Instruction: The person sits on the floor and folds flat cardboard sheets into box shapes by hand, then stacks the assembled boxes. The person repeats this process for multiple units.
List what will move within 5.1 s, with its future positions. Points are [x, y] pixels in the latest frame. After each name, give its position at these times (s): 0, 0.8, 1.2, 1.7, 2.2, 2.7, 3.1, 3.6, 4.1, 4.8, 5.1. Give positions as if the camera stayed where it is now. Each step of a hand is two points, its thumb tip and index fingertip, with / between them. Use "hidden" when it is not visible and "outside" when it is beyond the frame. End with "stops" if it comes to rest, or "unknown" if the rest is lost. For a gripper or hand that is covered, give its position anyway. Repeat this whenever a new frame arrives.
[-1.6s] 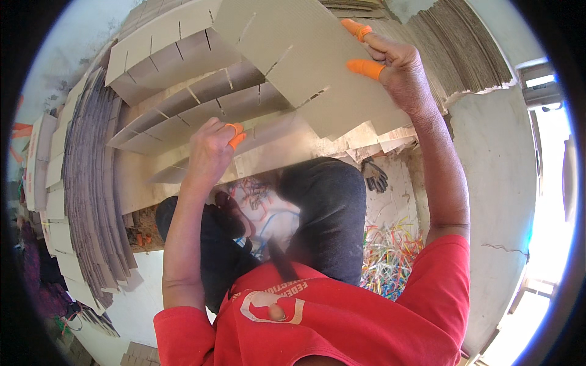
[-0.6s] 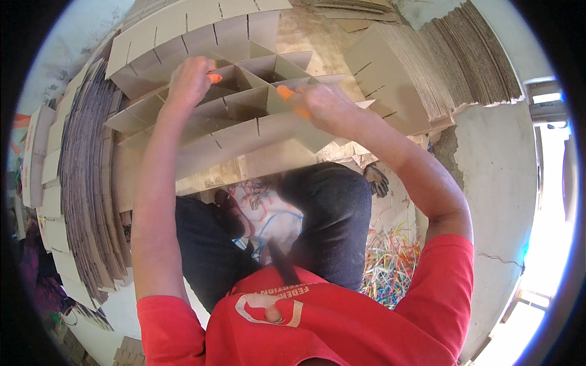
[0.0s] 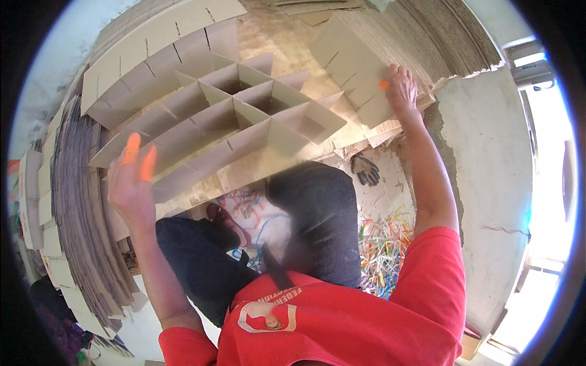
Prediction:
cardboard divider grid: [220, 124] [176, 150] [173, 148] [179, 142] [188, 136] [197, 132] stops
short slotted cardboard sheet: [353, 71] [224, 86] [223, 94] [227, 84] [215, 109] stops
left hand: [150, 154]/[135, 135] [207, 162]/[201, 153] [207, 158]/[204, 152] [210, 161]/[208, 150] [202, 163]/[181, 147] [186, 228]/[161, 216] stops
right hand: [384, 77]/[389, 66] [264, 72]/[246, 32] [249, 75]/[242, 50] [256, 90]/[228, 59] [209, 130]/[198, 117] [231, 201]/[225, 206] [245, 185]/[238, 189] [241, 187]/[235, 192] [242, 186]/[232, 186] stops

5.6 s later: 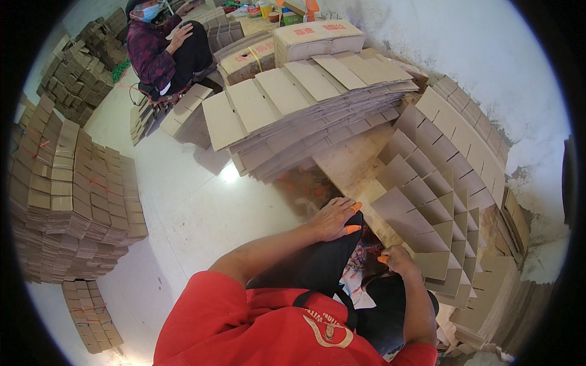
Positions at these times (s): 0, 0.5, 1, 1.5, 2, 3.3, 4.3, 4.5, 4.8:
left hand: [358, 229]/[359, 203] [356, 229]/[359, 203] [356, 229]/[360, 203] [356, 229]/[359, 203] [356, 229]/[359, 204] [349, 220]/[352, 198] stops
right hand: [390, 258]/[384, 254] [387, 261]/[383, 258] [389, 261]/[384, 259] [390, 261]/[383, 258] [388, 262]/[383, 258] [377, 289]/[379, 287] [382, 279]/[383, 275] [402, 280]/[404, 275] [462, 268]/[464, 263]

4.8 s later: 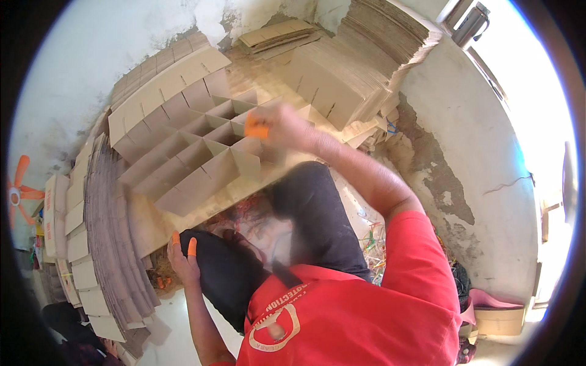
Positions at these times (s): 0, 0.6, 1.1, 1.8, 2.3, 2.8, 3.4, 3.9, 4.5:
cardboard divider grid: [212, 151] [212, 151] [212, 151] [212, 163] [215, 168] [211, 165] [213, 158] [215, 153] [215, 153]
short slotted cardboard sheet: [320, 90] [323, 89] [323, 74] [190, 126] [180, 137] [174, 141] [189, 157] [191, 167] [191, 167]
left hand: [192, 243]/[175, 234] [197, 241]/[178, 233] [200, 239]/[181, 231] [197, 181]/[187, 171] [197, 179]/[192, 175] [198, 178]/[194, 174] [198, 178]/[194, 175] [194, 186]/[183, 170] [176, 201]/[158, 187]
right hand: [259, 132]/[253, 129] [356, 95]/[356, 80] [358, 64]/[360, 56] [242, 119]/[235, 102] [221, 129]/[208, 111] [215, 131]/[193, 119] [222, 163]/[206, 156] [268, 110]/[269, 95] [348, 83]/[349, 79]

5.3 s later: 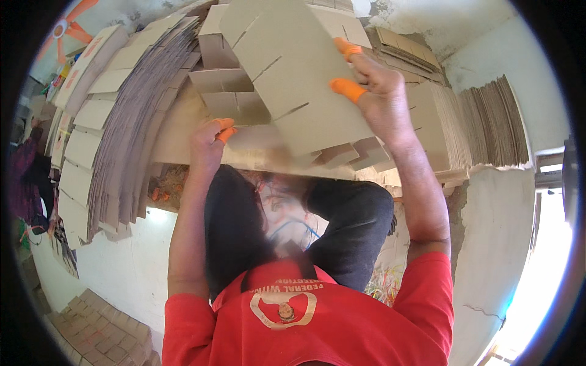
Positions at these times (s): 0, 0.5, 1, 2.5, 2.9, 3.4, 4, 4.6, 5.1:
cardboard divider grid: [279, 124] [286, 118] [291, 110] [151, 45] [123, 63] stops
short slotted cardboard sheet: [298, 73] [263, 82] [251, 102] hidden hidden hidden hidden hidden hidden
short slotted cardboard sheet: [426, 128] [426, 128] [426, 128] [426, 128] [426, 128] [420, 126] [459, 85] [404, 73] [407, 72]
long slotted cardboard strip: [285, 24] [285, 24] [285, 24] [285, 24] [285, 24] [285, 24] [283, 24] [276, 27] [283, 61]
left hand: [234, 131]/[232, 121] [238, 129]/[234, 123] [241, 126]/[238, 119] [127, 122]/[123, 96] [141, 116]/[132, 99] [256, 79]/[260, 63] [330, 44]/[326, 31] [321, 38]/[329, 33] [334, 90]/[336, 86]
right hand: [337, 84]/[341, 55] [290, 80]/[282, 51] [270, 106]/[259, 88] [389, 105]/[385, 83] [439, 146]/[448, 138] [445, 144]/[446, 140] [436, 111]/[440, 112] [397, 107]/[392, 91] [383, 96]/[383, 92]

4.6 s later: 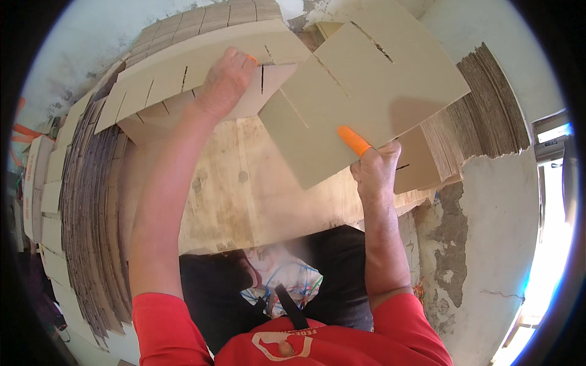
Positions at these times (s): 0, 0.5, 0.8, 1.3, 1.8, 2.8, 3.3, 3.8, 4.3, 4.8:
short slotted cardboard sheet: [362, 91] [365, 87] [348, 98] [350, 87] [336, 90] [337, 90] [330, 87] [323, 90] [318, 91] [324, 155]
long slotted cardboard strip: [192, 73] [210, 117] [208, 146] [223, 178] [238, 175] [246, 188] [252, 199] [252, 204] [255, 205] [275, 229]
long slotted cardboard strip: hidden [208, 62] [208, 62] [208, 62] [203, 65] [209, 115] [249, 164] [245, 169] [247, 174] [261, 197]
long slotted cardboard strip: hidden hidden hidden hidden hidden [206, 57] [202, 68] [198, 70] [199, 83] [237, 167]
left hand: [243, 73]/[251, 64] [276, 141]/[276, 135] [266, 161]/[270, 150] [299, 196]/[297, 174] [240, 69]/[243, 64] [266, 137]/[273, 122] [265, 80]/[252, 64] [244, 68]/[248, 56] [254, 82]/[258, 74] [274, 148]/[282, 139]
right hand: [361, 144]/[349, 126] [340, 133]/[338, 127] [330, 136]/[330, 131] [329, 138]/[327, 130] [316, 141]/[317, 138] [323, 129]/[324, 131] [333, 144]/[328, 134] [332, 147]/[324, 136] [317, 134]/[326, 137] [326, 149]/[322, 147]

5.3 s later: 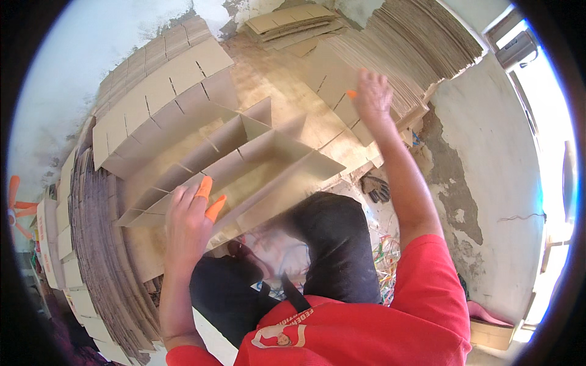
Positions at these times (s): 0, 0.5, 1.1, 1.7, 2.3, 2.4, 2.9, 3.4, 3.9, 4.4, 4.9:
long slotted cardboard strip: [261, 197] [261, 197] [239, 211] [229, 215] [229, 215] [229, 215] [234, 215] [240, 207] [244, 200] [244, 200] [231, 215]
long slotted cardboard strip: [197, 160] [197, 160] [197, 160] [176, 167] [178, 160] [178, 159] [184, 159] stops
short slotted cardboard sheet: [341, 96] [350, 81] [264, 139] [249, 148] [252, 156] [251, 155] [251, 160] [253, 169] [253, 165] [253, 165] hidden
short slotted cardboard sheet: hidden hidden hidden hidden [343, 101] [343, 101] [343, 101] [343, 101] [343, 101] [340, 91] [209, 169]
left hand: [219, 202]/[207, 188] [234, 211]/[219, 197] [231, 204]/[231, 199] [196, 148]/[188, 145] [198, 144]/[188, 144] [198, 142]/[187, 143] [251, 191]/[239, 190] [256, 187]/[247, 183] [228, 210]/[215, 200] [222, 215]/[206, 205] [229, 212]/[222, 210]
right hand: [353, 90]/[359, 75] [382, 81]/[389, 78] [321, 116]/[305, 78] [310, 131]/[295, 103] [278, 142]/[252, 124] [273, 142]/[248, 123] [284, 149]/[259, 133] [292, 175]/[283, 168] [381, 97]/[386, 86] [386, 75]/[394, 76] [285, 141]/[273, 101]

